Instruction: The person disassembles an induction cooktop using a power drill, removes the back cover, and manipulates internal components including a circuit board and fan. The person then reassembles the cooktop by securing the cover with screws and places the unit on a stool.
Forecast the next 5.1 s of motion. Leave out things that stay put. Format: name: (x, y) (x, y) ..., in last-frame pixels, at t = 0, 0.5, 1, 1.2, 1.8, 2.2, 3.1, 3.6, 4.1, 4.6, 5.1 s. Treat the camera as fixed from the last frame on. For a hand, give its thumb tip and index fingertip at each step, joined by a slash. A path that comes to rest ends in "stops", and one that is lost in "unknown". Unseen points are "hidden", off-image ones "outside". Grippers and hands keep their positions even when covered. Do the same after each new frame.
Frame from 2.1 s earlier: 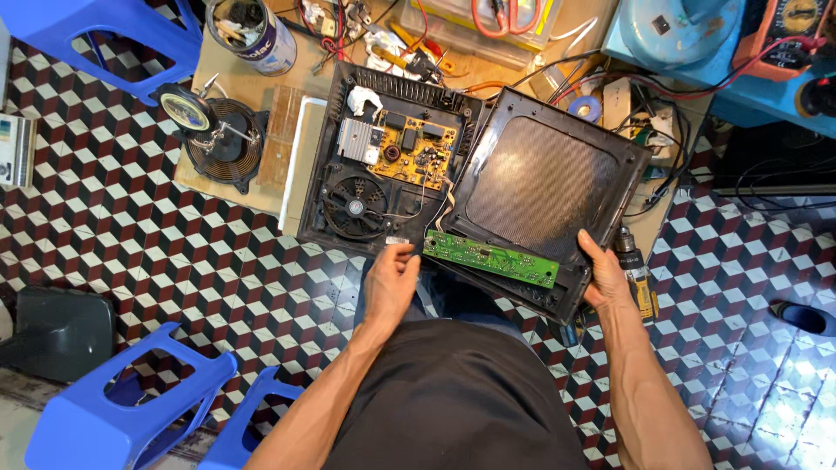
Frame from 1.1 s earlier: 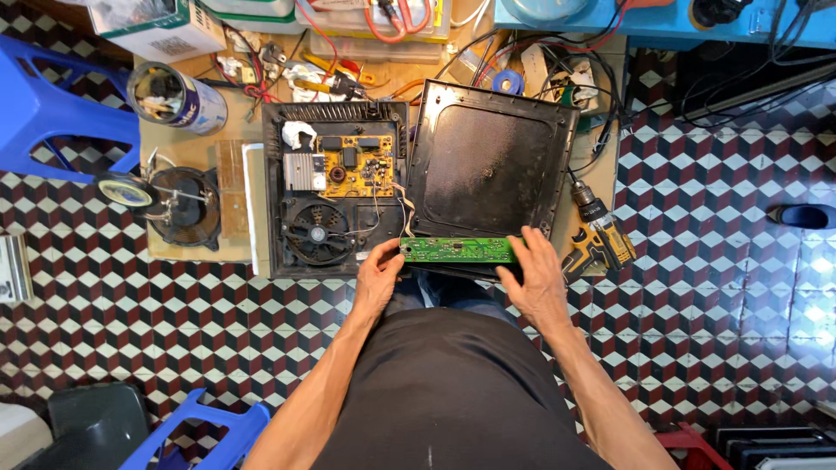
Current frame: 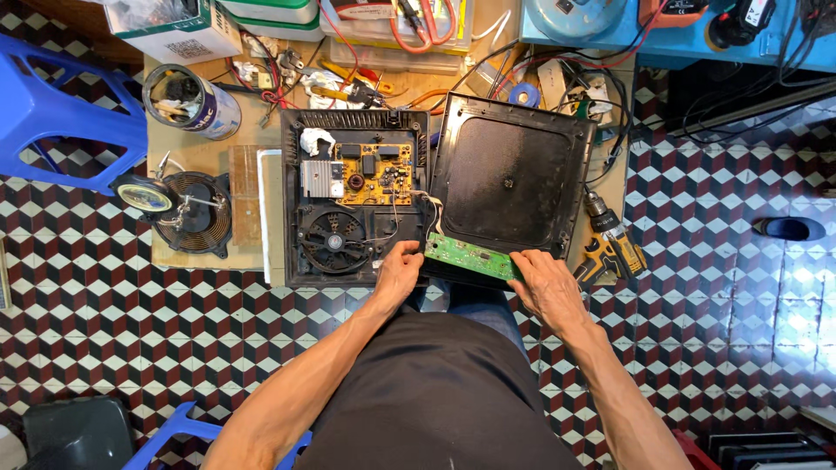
green circuit board: (469, 257) (470, 261) (469, 262) (468, 259) (474, 261) (466, 260) (491, 269) (490, 272) (483, 265) (490, 259) (490, 259)
left hand: (422, 252)/(418, 242) (432, 262)/(418, 243) (427, 247)/(420, 239) (425, 256)/(427, 243) (422, 246)/(421, 239) (418, 237)/(424, 236) (410, 244)/(423, 243) (427, 258)/(422, 245) (427, 255)/(420, 238) (364, 200)/(353, 193) (316, 138)/(305, 138)
right hand: (513, 284)/(515, 255) (510, 286)/(511, 257) (512, 287)/(511, 256) (513, 284)/(511, 255) (522, 283)/(512, 257) (518, 281)/(504, 261) (568, 282)/(549, 277) (556, 286)/(545, 277) (543, 276)/(555, 268) (542, 267)/(553, 266) (577, 304)/(596, 303)

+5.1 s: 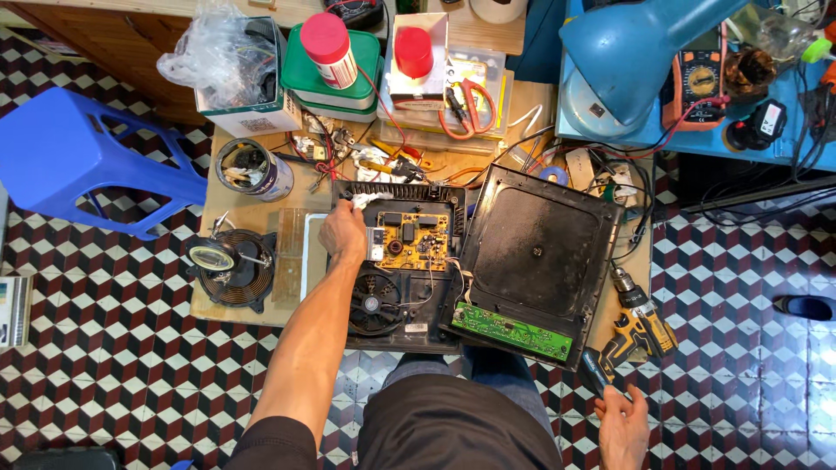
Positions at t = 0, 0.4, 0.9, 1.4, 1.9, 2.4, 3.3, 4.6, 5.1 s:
crumpled white tissue: (364, 200) (401, 242) (448, 291) (510, 279) (514, 268) (527, 263) (519, 269) (515, 222) (515, 222)
left hand: (360, 208)/(350, 207) (400, 257)/(405, 253) (458, 292)/(469, 283) (510, 275)/(522, 278) (511, 263)/(518, 266) (517, 256)/(528, 261) (514, 262)/(526, 269) (552, 287)/(553, 277) (531, 281)/(526, 279)
right hand: (610, 385)/(629, 384) (503, 311)/(492, 301) (470, 300)/(472, 289) (536, 296)/(538, 282) (536, 282)/(535, 274) (554, 278)/(560, 267) (543, 271)/(537, 273) (560, 290)/(553, 295) (645, 362)/(649, 366)

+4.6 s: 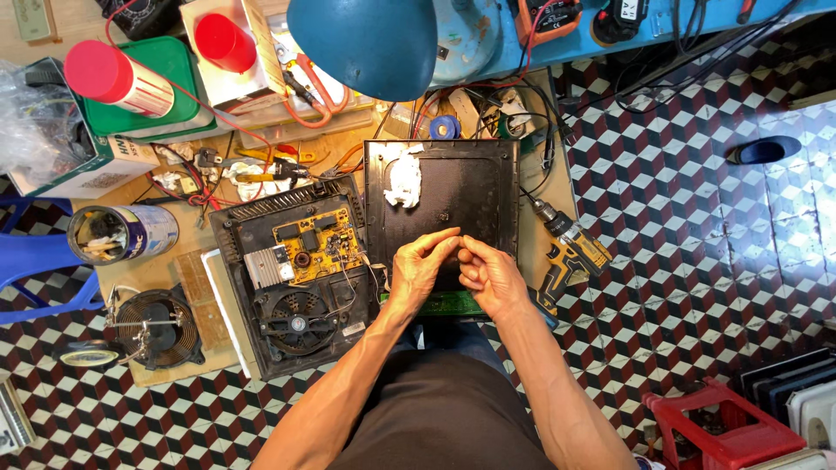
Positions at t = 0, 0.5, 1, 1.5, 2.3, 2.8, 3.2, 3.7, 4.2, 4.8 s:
yellow and black cordless drill: (573, 251) (573, 251) (572, 252) (626, 291) (585, 358) (591, 369) (589, 382) (572, 412) (547, 389) (526, 376)
left hand: (453, 242)/(455, 229) (442, 236)/(440, 233) (420, 232)/(431, 230) (421, 220)/(430, 226) (417, 232)/(425, 236) (442, 241)/(449, 251) (457, 250)/(461, 265) (473, 284)/(471, 299) (444, 262)/(456, 275) (422, 283)/(437, 283)
right hand: (469, 238)/(464, 245) (577, 276)/(585, 276) (540, 269)/(549, 266) (584, 307)/(600, 304) (550, 378)/(553, 356) (553, 387)/(559, 360) (551, 405)/(561, 378) (535, 428)/(536, 407) (516, 406)/(521, 389) (508, 407)/(507, 386)

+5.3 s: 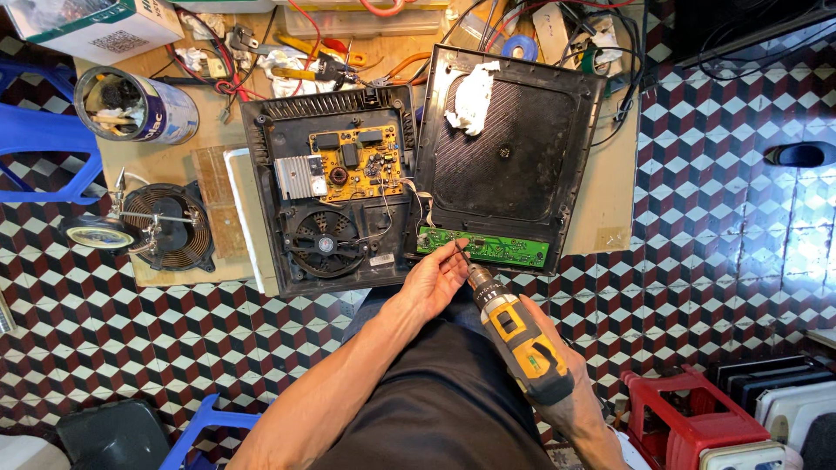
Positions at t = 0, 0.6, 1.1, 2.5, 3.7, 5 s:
yellow and black cordless drill: (520, 339) (524, 333) (527, 322) (523, 285) (553, 280) (614, 387)
left hand: (451, 243)/(464, 243) (457, 242)/(470, 243) (455, 240)/(469, 242) (460, 242)/(471, 244) (467, 242)/(476, 244) (510, 258)/(516, 256)
right hand: (510, 356)/(520, 303) (511, 356)/(516, 311) (513, 356)/(521, 325) (503, 312)/(517, 276) (523, 315)/(541, 296) (571, 399)/(561, 379)

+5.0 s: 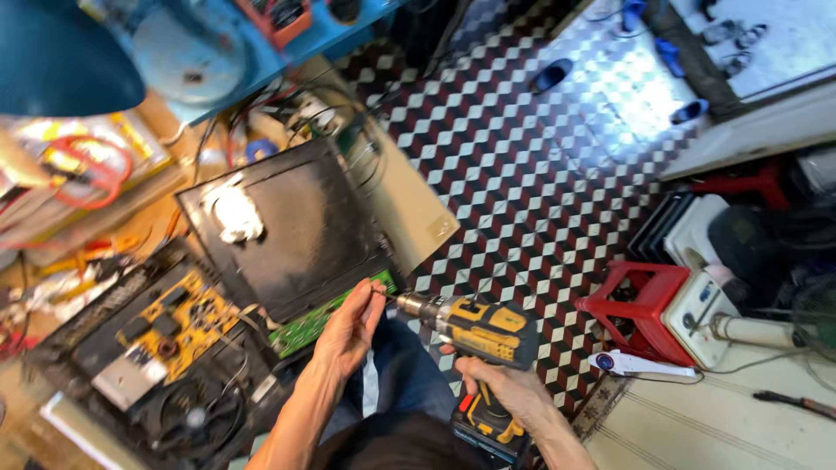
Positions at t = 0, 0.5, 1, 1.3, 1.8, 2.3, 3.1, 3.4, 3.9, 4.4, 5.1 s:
yellow and black cordless drill: (483, 329) (496, 357) (487, 353) (473, 343) (466, 332) (453, 314) (439, 294) (443, 290) (445, 289) (446, 287) (460, 273)
left hand: (361, 290)/(368, 285) (399, 290)/(406, 289) (400, 297)/(407, 294) (391, 294)/(395, 290) (385, 291)/(391, 287) (383, 291)/(392, 288) (371, 286)/(377, 290) stops
right hand: (460, 364)/(447, 354) (489, 391)/(487, 365) (475, 377)/(474, 370) (466, 370)/(464, 352) (460, 364)/(458, 352) (447, 346)/(447, 334) (437, 325)/(438, 303) (442, 325)/(446, 311) (443, 323)/(448, 311) (443, 320)/(453, 317) (461, 316)/(459, 295)

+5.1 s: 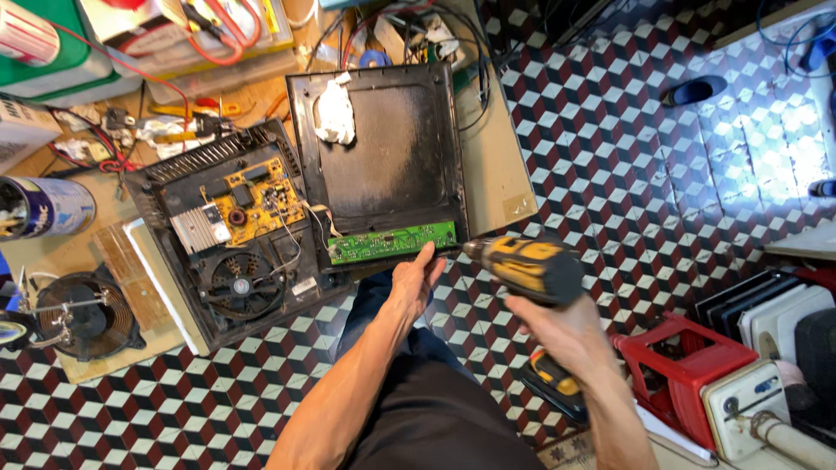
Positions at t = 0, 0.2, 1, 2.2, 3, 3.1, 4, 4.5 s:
black cooktop cover: (380, 163) (380, 163) (380, 163) (388, 156) (387, 155) (359, 149) (189, 164) (174, 218)
crumpled white tissue: (334, 111) (334, 111) (330, 102) (153, 181) (182, 173) (179, 172) (166, 178) hidden
yellow and black cordless drill: (528, 268) (603, 223) (511, 165) (488, 149) stops
left hand: (429, 245)/(435, 248) (427, 248)/(436, 260) (334, 128)/(340, 115) (160, 188)/(147, 175) (195, 196)/(190, 178) (196, 195)/(184, 170) (166, 195)/(170, 179) (139, 218)/(161, 207)
right hand: (513, 309)/(517, 288) (569, 245)/(571, 232) (499, 195)/(519, 196) (456, 164)/(456, 170) (479, 159)/(485, 165) (456, 160)/(465, 157) (232, 225)/(234, 182) (147, 287)/(158, 235)

